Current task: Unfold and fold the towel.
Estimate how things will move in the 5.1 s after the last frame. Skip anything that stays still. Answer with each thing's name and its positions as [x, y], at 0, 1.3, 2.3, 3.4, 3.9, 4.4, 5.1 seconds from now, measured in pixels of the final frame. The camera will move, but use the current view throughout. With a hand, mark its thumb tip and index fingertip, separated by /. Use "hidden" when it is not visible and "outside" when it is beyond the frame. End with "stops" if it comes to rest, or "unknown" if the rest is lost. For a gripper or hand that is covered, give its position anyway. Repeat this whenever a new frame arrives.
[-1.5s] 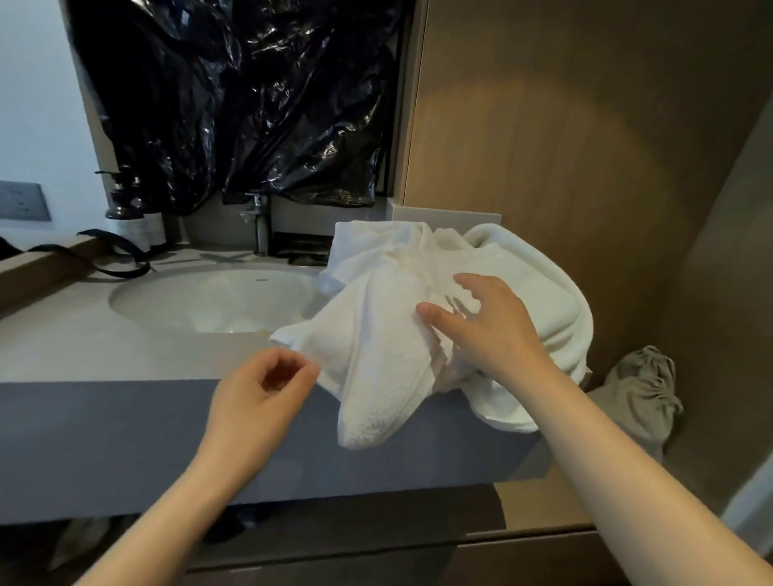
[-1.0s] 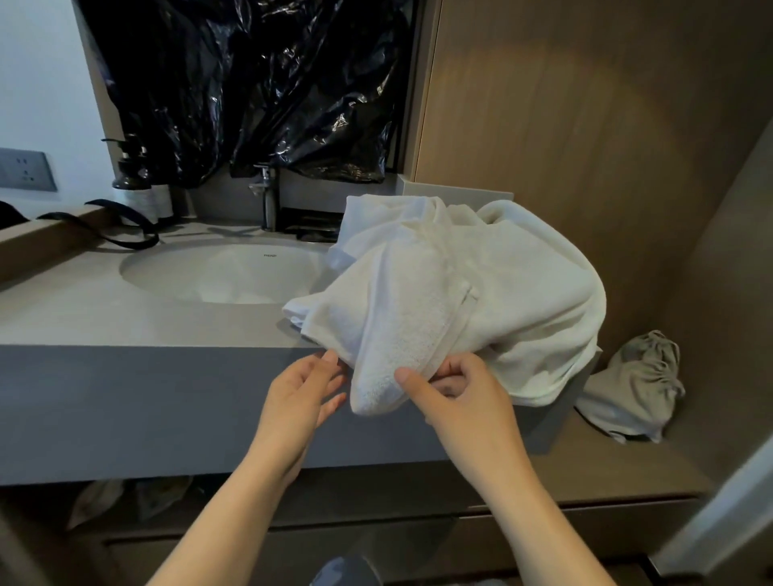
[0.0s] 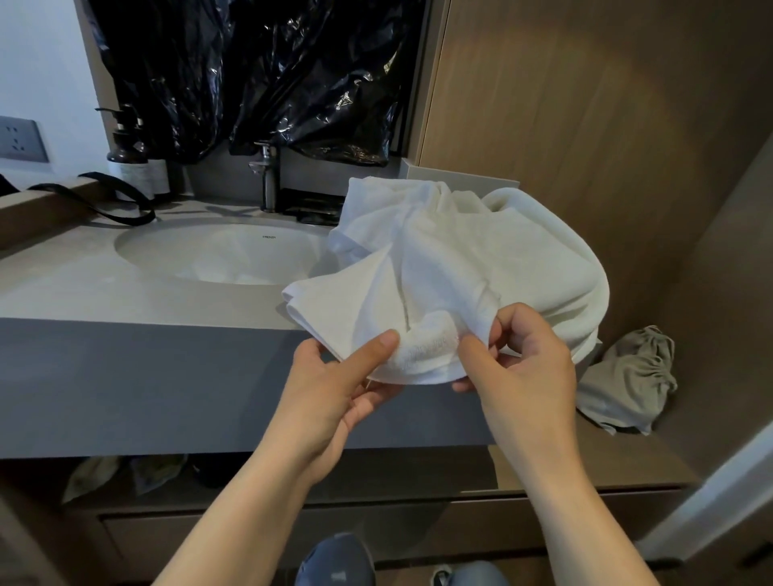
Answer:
white hand towel: [417, 302] [405, 291] [404, 303] [406, 309] [391, 305] [380, 281] [405, 264]
left hand: [392, 338]/[361, 315] [270, 289]/[305, 305] [299, 235]/[305, 279] [255, 225]/[288, 241] [288, 216]/[303, 225] [283, 184]/[287, 185] [272, 132]/[277, 142]
right hand: [457, 328]/[474, 342] [331, 269]/[309, 262] [420, 268]/[406, 258] [330, 221]/[362, 247] [317, 219]/[347, 240] [333, 186]/[388, 203] [478, 205]/[514, 222]

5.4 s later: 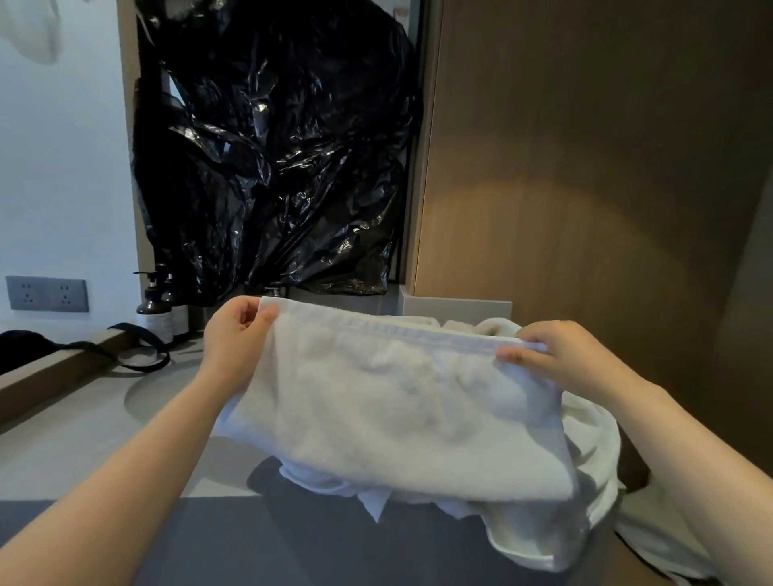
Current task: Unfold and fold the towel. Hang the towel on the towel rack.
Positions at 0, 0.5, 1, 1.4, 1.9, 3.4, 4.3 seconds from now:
white hand towel: [405, 408] [405, 410] [415, 390] [429, 377] [432, 421] [525, 243] outside
left hand: [270, 305]/[273, 309] [277, 291]/[276, 301] [272, 287]/[273, 282] [272, 270]/[273, 274] [311, 324]/[310, 329] [455, 158]/[460, 169] outside
right hand: [495, 350]/[518, 370] [518, 364]/[561, 385] [543, 328]/[550, 322] [600, 292]/[581, 291] [534, 353]/[535, 346] [574, 120]/[566, 143] outside

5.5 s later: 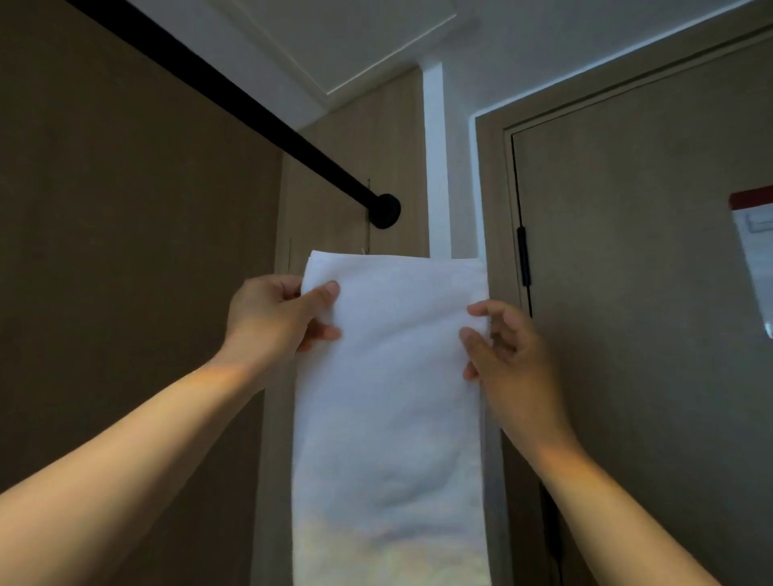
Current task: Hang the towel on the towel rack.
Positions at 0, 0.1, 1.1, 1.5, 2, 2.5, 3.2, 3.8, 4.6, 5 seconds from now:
white hand towel: [390, 441] [387, 410] [352, 294] [337, 269] [328, 267] [335, 280] [315, 251] [333, 263] [343, 274] [335, 259]
left hand: [333, 280]/[330, 301] [335, 263]/[331, 283] [353, 128]/[330, 152] [343, 103]/[327, 129] [333, 124]/[313, 81] [342, 214]/[320, 148] [314, 153]/[297, 164] [312, 172]/[297, 171] [316, 208]/[298, 215] [317, 183]/[305, 170]
right hand: [463, 327]/[466, 313] [453, 305]/[456, 293] [403, 215]/[409, 186] [378, 191]/[399, 157] [363, 188]/[381, 155] [357, 182]/[356, 166] [378, 156]/[361, 163] [385, 270]/[383, 274] [382, 298]/[365, 299] [394, 221]/[382, 218]

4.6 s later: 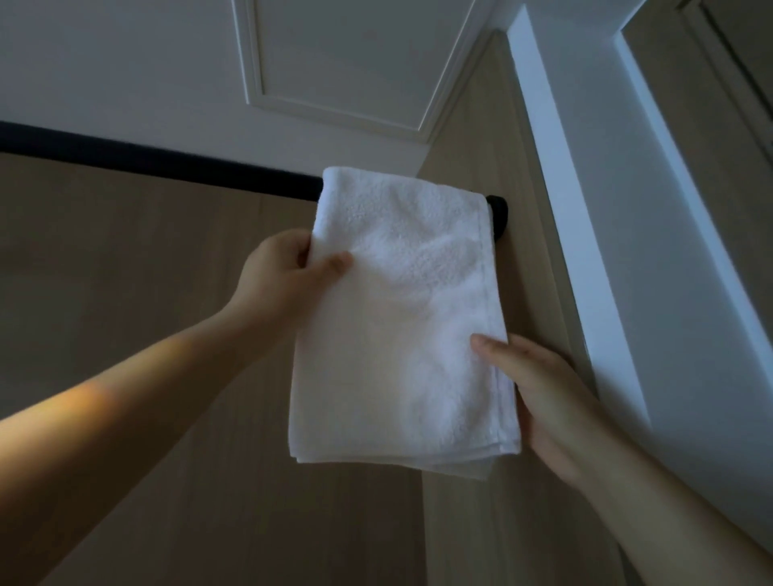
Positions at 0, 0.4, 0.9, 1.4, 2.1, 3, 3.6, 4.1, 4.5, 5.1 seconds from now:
white hand towel: [405, 320] [404, 301] [403, 252] [401, 259] [402, 257] [396, 257] [386, 253] [383, 255] stops
left hand: [344, 249]/[336, 264] [347, 221]/[337, 213] [348, 147]/[307, 139] [357, 234]/[314, 220] [355, 271]/[354, 307] [339, 289]/[352, 312] [331, 286]/[331, 318] [336, 291]/[331, 317] [329, 299]/[336, 316] [324, 306]/[338, 321]
right hand: [471, 341]/[453, 347] [478, 228]/[462, 230] [459, 168]/[468, 169] [442, 208]/[466, 179] [468, 285]/[457, 293] [468, 303]/[450, 325] [466, 294]/[459, 303] [461, 278]/[457, 292] [460, 296]/[457, 302] [456, 307]/[453, 314]

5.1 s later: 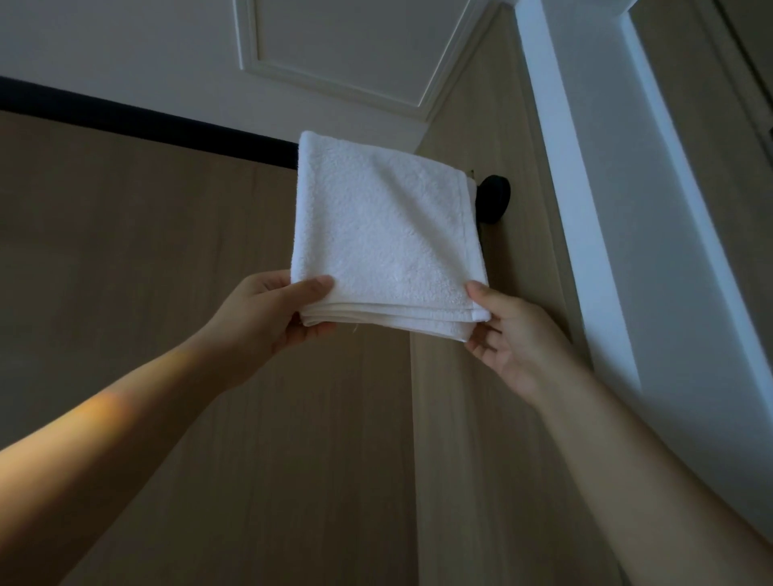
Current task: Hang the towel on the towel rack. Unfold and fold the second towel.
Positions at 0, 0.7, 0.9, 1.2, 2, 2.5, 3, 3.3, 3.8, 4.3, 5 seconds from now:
left hand: [331, 280]/[344, 296] [336, 276]/[338, 302] [333, 275]/[334, 305] [333, 277]/[338, 299] [329, 291]/[318, 311] [344, 298]/[336, 297] [340, 298]/[331, 311] [313, 491]/[305, 470] outside unknown
right hand: [459, 285]/[455, 291] [470, 272]/[466, 272] [468, 280]/[463, 280] [461, 293]/[455, 292] [461, 294]/[453, 292] [470, 292]/[474, 294] [457, 327]/[484, 321] [438, 545]/[449, 498] outside unknown

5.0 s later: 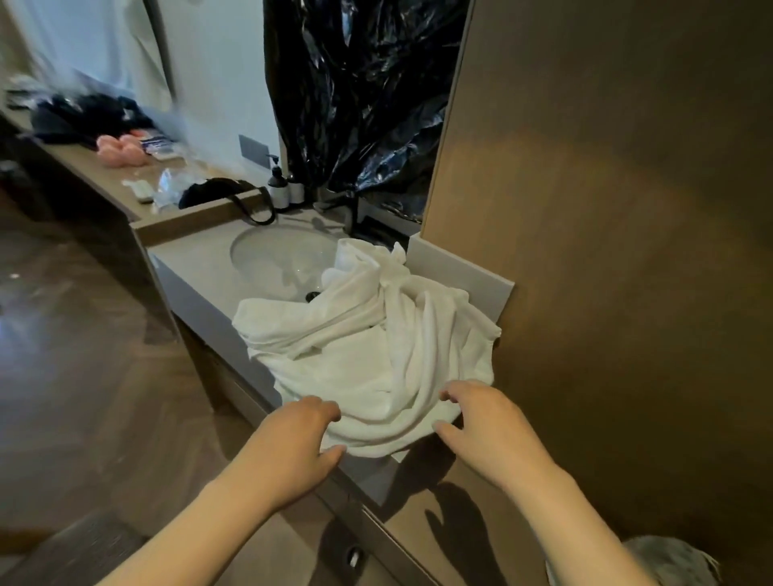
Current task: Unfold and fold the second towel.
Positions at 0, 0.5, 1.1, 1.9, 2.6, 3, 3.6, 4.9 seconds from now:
white towel: [356, 280] [356, 280] [356, 280] [356, 280] [326, 298] [338, 295] [334, 286] [342, 300]
left hand: [354, 435]/[354, 400] [324, 330]/[322, 316] [346, 289]/[346, 278] [340, 312]/[347, 292] [287, 337]/[284, 331] [282, 329]/[273, 331] [280, 290]/[275, 297] [320, 313]/[307, 318]
right hand: [432, 412]/[432, 384] [376, 309]/[376, 294] [383, 292]/[389, 282] [364, 313]/[379, 300] [318, 330]/[328, 313] [345, 289]/[365, 306] [359, 260]/[352, 269] [329, 339]/[370, 317]

